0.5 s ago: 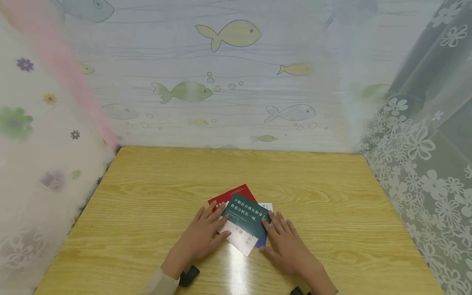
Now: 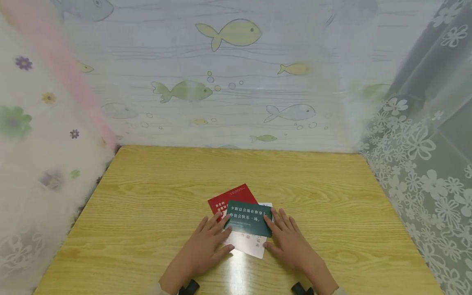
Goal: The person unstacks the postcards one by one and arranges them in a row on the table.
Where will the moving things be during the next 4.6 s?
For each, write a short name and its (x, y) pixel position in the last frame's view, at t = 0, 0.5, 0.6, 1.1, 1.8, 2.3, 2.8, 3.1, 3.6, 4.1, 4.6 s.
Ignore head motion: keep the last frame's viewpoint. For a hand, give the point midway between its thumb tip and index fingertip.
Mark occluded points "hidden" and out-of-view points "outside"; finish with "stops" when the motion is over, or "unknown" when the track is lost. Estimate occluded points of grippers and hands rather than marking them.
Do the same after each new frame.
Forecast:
dark green postcard: (249, 219) (248, 219) (249, 219) (248, 220) (248, 219) (248, 219) (248, 219) (248, 219) (246, 216) (245, 213) (242, 212)
left hand: (232, 237) (229, 237) (228, 233) (223, 219) (225, 215) (227, 216) (227, 216) (226, 216) (224, 215) (221, 212) (217, 210)
right hand: (262, 229) (264, 227) (265, 225) (269, 221) (269, 219) (268, 220) (268, 221) (268, 221) (266, 217) (265, 215) (262, 213)

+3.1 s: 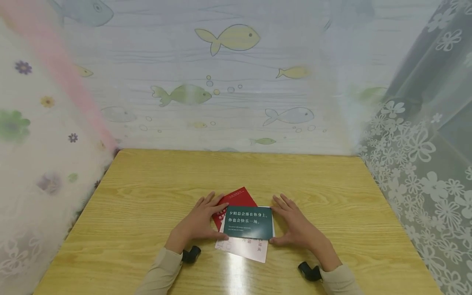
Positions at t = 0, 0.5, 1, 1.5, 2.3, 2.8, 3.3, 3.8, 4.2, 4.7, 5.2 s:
dark green postcard: (249, 223) (246, 219) (245, 216) (242, 215) (234, 212) (230, 207) (227, 202) (226, 198) (223, 195) (222, 190) (221, 184)
left hand: (226, 220) (224, 218) (221, 215) (217, 214) (209, 211) (205, 207) (204, 203) (202, 198) (201, 196) (200, 191) (200, 186)
right hand: (268, 224) (267, 220) (266, 218) (263, 216) (254, 212) (250, 207) (248, 203) (245, 198) (242, 195) (240, 190) (238, 183)

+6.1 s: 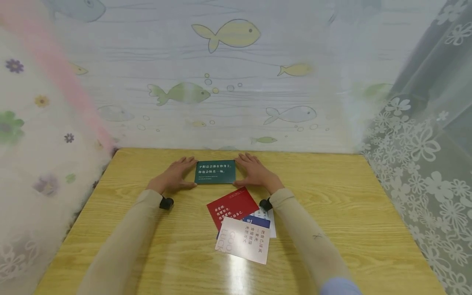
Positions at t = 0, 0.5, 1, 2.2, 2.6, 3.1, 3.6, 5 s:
left hand: (195, 172) (196, 172) (195, 172) (196, 172) (200, 174) (207, 185) (218, 206) unknown

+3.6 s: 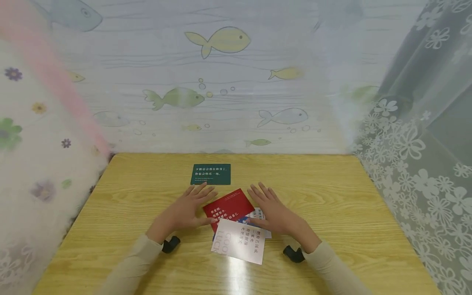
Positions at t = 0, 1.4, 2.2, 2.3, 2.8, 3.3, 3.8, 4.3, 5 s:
right hand: (245, 205) (261, 246) (260, 246) (261, 247) (261, 247) (260, 248) (261, 249) (259, 248) (261, 244)

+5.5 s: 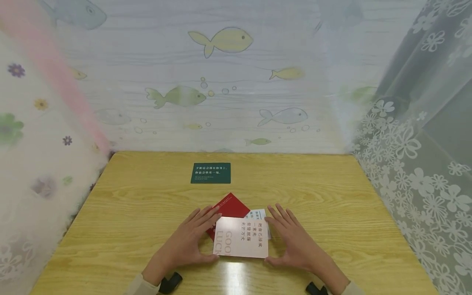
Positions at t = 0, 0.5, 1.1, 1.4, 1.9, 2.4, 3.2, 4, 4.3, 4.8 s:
pale pink postcard: (241, 237) (242, 235) (245, 230) (246, 227) (247, 222) (247, 217) (249, 212) (250, 206) (250, 204) (249, 200)
left hand: (218, 235) (218, 233) (221, 228) (223, 224) (224, 219) (224, 216) (226, 210) (227, 205) (228, 203) (228, 198)
right hand: (263, 239) (264, 237) (266, 232) (267, 229) (268, 225) (268, 219) (269, 214) (269, 207) (269, 205) (268, 201)

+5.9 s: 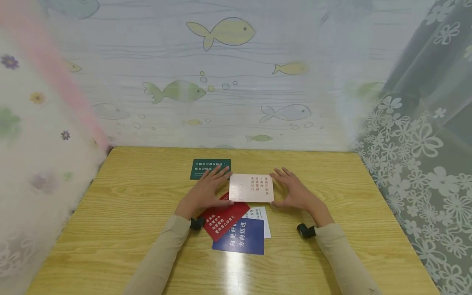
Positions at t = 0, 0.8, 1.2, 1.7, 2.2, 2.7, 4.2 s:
pale pink postcard: (251, 188) (253, 184) (252, 179) (252, 175) (253, 174) (251, 173) (248, 161)
left hand: (230, 187) (232, 183) (232, 179) (232, 175) unknown
right hand: (269, 189) (270, 184) (269, 179) (268, 176) (268, 175) (267, 172) (263, 160)

